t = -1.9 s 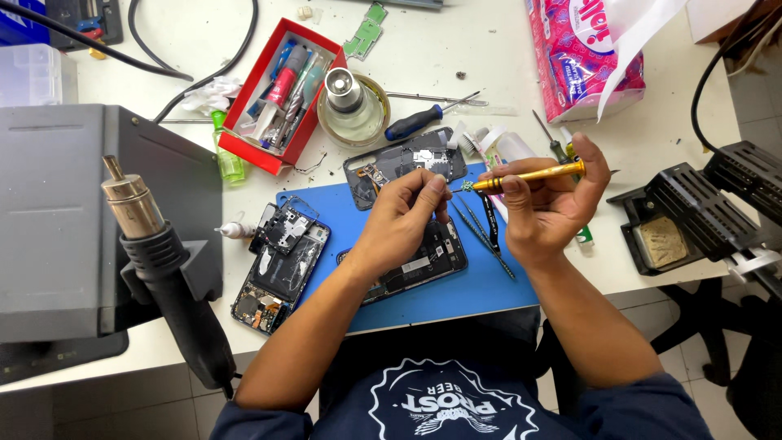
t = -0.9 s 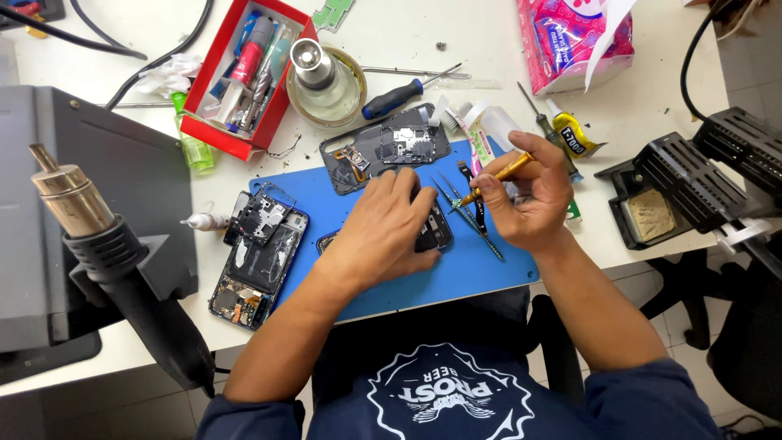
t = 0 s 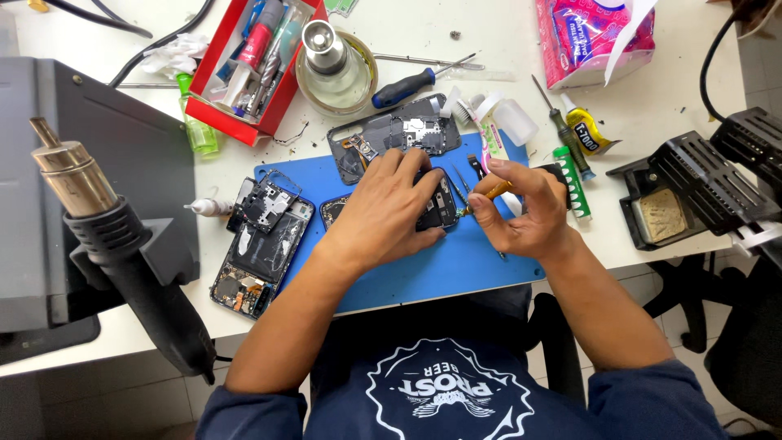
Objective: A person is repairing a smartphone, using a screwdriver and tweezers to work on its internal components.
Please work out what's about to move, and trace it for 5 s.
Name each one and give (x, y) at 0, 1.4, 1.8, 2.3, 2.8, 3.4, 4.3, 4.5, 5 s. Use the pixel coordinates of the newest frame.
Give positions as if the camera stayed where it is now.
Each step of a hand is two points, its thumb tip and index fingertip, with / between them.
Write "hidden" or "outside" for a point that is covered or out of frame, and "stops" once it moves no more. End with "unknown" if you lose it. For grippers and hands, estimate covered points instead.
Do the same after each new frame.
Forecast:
gold precision screwdriver: (491, 192) (473, 203) (476, 207) (477, 212) (481, 208) (471, 211) (470, 212) (470, 214) (475, 209)
right hand: (474, 196)/(488, 163) (462, 216)/(462, 184) (458, 226)/(467, 181) (460, 223)/(472, 192) (467, 217)/(472, 188) (458, 222)/(456, 190) (455, 223)/(450, 192) (453, 226)/(456, 191) (454, 221)/(468, 196)

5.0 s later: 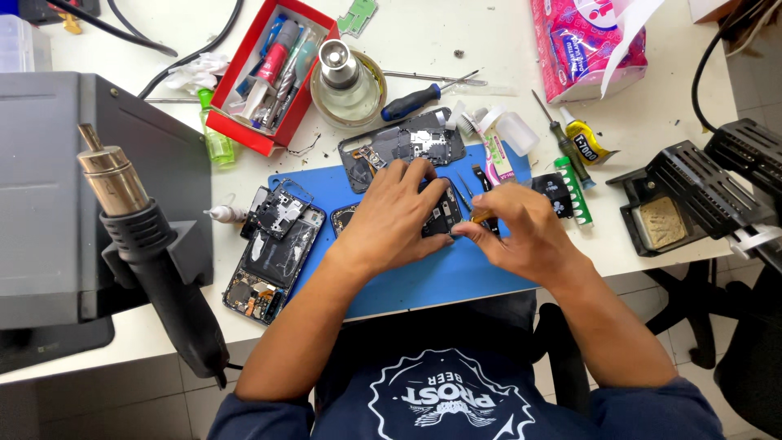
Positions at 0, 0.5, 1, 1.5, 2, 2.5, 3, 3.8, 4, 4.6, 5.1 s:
gold precision screwdriver: (481, 215) (511, 174) (502, 132) (508, 147) (522, 150) (523, 150) (528, 147) (550, 141) (570, 129) (578, 123) (565, 122)
black flex ribbon cable: (485, 183) (485, 183) (485, 183) (485, 183) (485, 183) (485, 183) (485, 183) (485, 183) (485, 183) (492, 211) (489, 210)
left hand: (444, 240)/(441, 188) (457, 213)/(457, 174) (451, 174)/(448, 168) (455, 178)/(449, 184) (433, 156)/(437, 186) (435, 161)/(438, 183) (441, 164)/(444, 199) (433, 158)/(442, 173) (489, 201)/(482, 177) (496, 198)/(475, 172) (493, 195)/(477, 171)
right hand: (460, 227)/(474, 202) (489, 187)/(536, 123) (475, 137)/(530, 73) (487, 148)/(539, 97) (503, 151)/(563, 101) (503, 152)/(562, 102) (508, 150)/(571, 101) (536, 139)/(607, 92) (563, 122)/(630, 82) (569, 112)/(637, 75) (557, 110)/(622, 72)

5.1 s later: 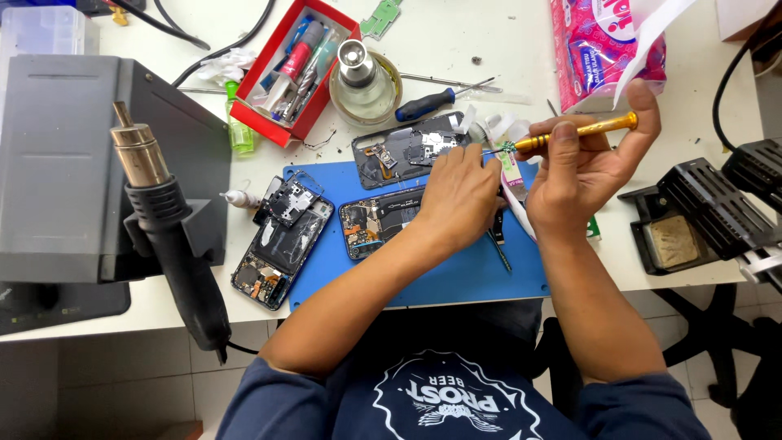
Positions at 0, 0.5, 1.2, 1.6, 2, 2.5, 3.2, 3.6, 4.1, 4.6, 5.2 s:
gold precision screwdriver: (572, 133) (588, 123) (479, 150) (483, 157) (502, 180) (511, 187) (488, 209) (471, 221) (464, 238) (466, 231) (468, 229)
black flex ribbon cable: (497, 218) (458, 187) (303, 236) (286, 238) stops
left hand: (502, 203)/(487, 178) (471, 192)/(465, 181) (293, 246)/(273, 236) (325, 246)/(321, 237) (417, 212)/(405, 208) (440, 178)/(432, 173) (424, 186)/(427, 176) (426, 188)/(431, 180) (423, 214)/(449, 198) (441, 221)/(444, 222) (438, 215)/(439, 221)
right hand: (564, 121)/(631, 87) (589, 109)/(651, 79) (468, 143)/(501, 98) (473, 148)/(509, 103) (484, 181)/(522, 136) (496, 182)/(530, 145) (474, 207)/(483, 179) (460, 218)/(460, 199) (462, 238)/(446, 224) (458, 242)/(449, 212) (459, 234)/(454, 205)

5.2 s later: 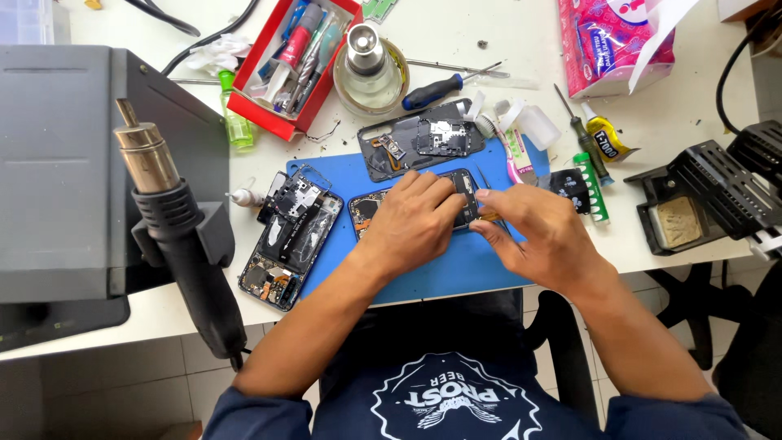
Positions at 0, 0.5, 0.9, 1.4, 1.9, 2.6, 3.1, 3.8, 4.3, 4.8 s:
gold precision screwdriver: (487, 218) (483, 219) (482, 219) (486, 214) (491, 215) (496, 211) (492, 215) (479, 223) (508, 204) (442, 201)
left hand: (451, 204)/(451, 209) (440, 196)/(447, 199) (439, 196)/(450, 197) (436, 196)/(452, 196) (440, 199)/(457, 197) (460, 232)/(472, 208) (446, 201)/(461, 192) (448, 204)/(452, 200) (427, 174)/(447, 157) (343, 157)/(352, 135)
right hand: (476, 223)/(474, 194) (478, 224)/(468, 200) (473, 222)/(464, 200) (480, 222)/(475, 194) (475, 229)/(472, 194) (478, 221)/(474, 184) (476, 226)/(469, 191) (470, 220)/(468, 216) (492, 215)/(516, 155) (434, 233)/(431, 185)

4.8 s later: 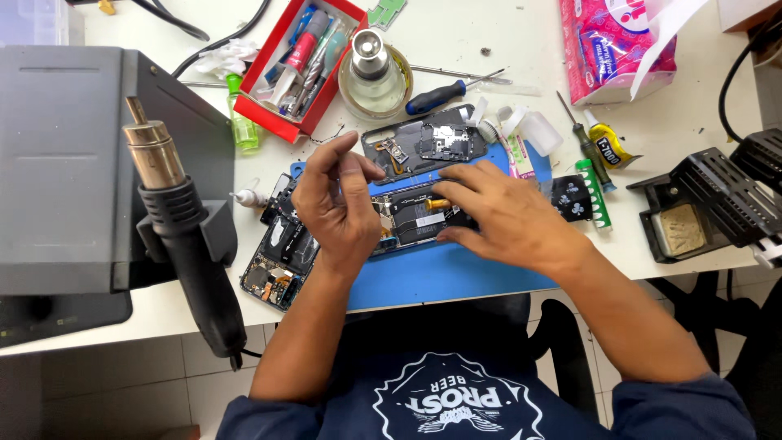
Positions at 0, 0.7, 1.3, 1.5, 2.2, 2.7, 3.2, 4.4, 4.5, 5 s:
gold precision screwdriver: (445, 204) (427, 203) (472, 158) (485, 179) (479, 198) (483, 204) (472, 248) (481, 240) (481, 239) (476, 251)
opened smartphone with blue frame: (418, 216) (419, 221) (443, 171) (436, 198) (430, 236) (434, 232) (425, 227) stops
left hand: (348, 158)/(357, 137) (356, 156)/(363, 131) (428, 166)/(421, 130) (419, 176)/(407, 128) (439, 214)/(443, 188) (441, 229)/(446, 226) (451, 256)/(451, 241) (450, 258)/(450, 242) (449, 257)/(450, 242) (445, 251)/(451, 240)
right hand: (436, 236)/(434, 189) (438, 253)/(440, 196) (427, 218)/(475, 159) (444, 217)/(469, 175) (480, 214)/(478, 198) (481, 212)/(474, 201) (476, 246)/(466, 239) (477, 243)/(468, 223) (476, 243)/(467, 225) (478, 248)/(461, 237)

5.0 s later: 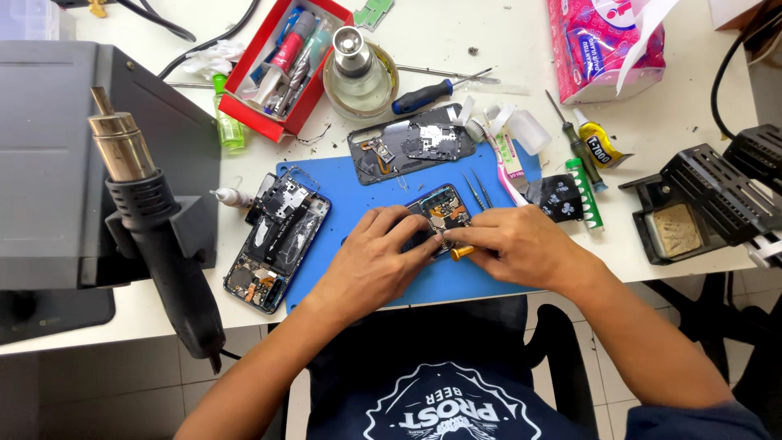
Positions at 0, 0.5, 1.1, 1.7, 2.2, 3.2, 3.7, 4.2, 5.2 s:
left hand: (431, 251)/(438, 241) (427, 252)/(435, 245) (430, 252)/(435, 246) (430, 253)/(434, 245) (431, 252)/(434, 246) (418, 250)/(439, 241) (426, 252)/(433, 244) (426, 252)/(434, 244) (416, 259)/(432, 243)

